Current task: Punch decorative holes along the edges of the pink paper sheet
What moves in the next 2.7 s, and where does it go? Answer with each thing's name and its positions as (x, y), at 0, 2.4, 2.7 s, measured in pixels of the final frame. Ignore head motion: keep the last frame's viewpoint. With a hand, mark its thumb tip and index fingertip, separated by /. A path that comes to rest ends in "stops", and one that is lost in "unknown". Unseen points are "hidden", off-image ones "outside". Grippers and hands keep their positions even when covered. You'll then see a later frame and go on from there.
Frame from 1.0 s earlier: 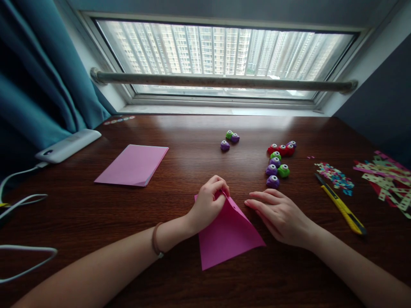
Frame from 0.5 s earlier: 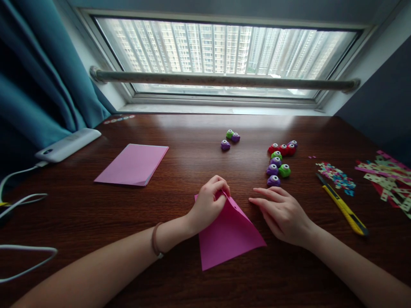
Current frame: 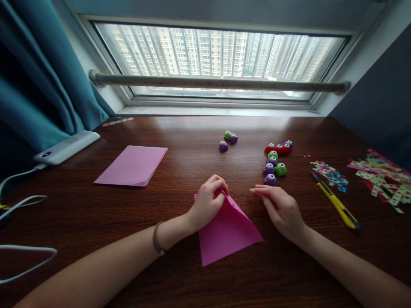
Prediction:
magenta paper sheet with punched holes: (225, 230) (227, 221) (228, 211)
left hand: (220, 194)/(228, 197) (241, 223)/(248, 213) (243, 227)/(248, 217)
right hand: (265, 199)/(255, 192) (334, 163)/(334, 159) (273, 200)/(260, 189)

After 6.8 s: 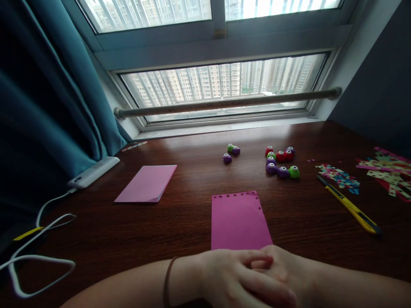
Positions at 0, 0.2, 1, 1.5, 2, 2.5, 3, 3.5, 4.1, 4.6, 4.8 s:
left hand: (254, 265)/(230, 280) (256, 262)/(230, 276) (254, 258)/(236, 264) (254, 262)/(239, 264) (256, 257)/(238, 263) (256, 254)/(245, 256) (256, 259)/(238, 264) (256, 257)/(240, 269) (256, 259)/(239, 271) (257, 256)/(240, 262) (257, 254)/(239, 271)

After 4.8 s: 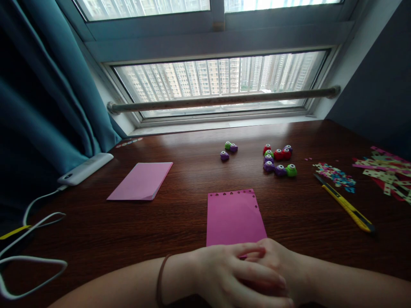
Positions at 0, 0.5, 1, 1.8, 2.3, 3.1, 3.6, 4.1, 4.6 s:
left hand: (253, 253)/(234, 269) (251, 253)/(235, 258) (252, 257)/(234, 269) (257, 254)/(250, 253) (252, 255)/(234, 264) (251, 258)/(235, 267) (253, 256)/(238, 259) (255, 256)/(243, 256) (251, 255)/(233, 262)

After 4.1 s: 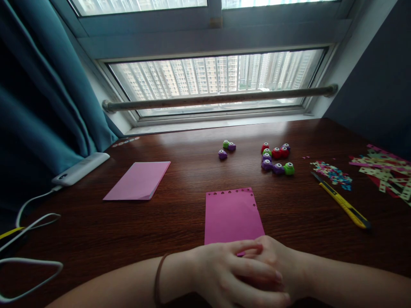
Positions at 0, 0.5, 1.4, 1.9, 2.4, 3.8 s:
left hand: (253, 254)/(240, 254) (249, 253)/(231, 260) (250, 250)/(242, 251) (241, 260)/(247, 278) (253, 253)/(253, 272) (253, 246)/(250, 250)

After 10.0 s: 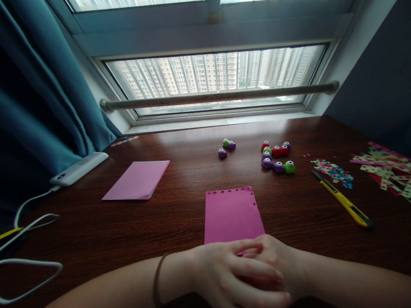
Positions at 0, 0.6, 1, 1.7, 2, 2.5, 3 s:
left hand: (248, 248)/(230, 260) (248, 252)/(231, 261) (250, 251)/(236, 255) (247, 253)/(234, 262) (248, 254)/(232, 263) (248, 249)/(238, 252) (247, 253)/(232, 259)

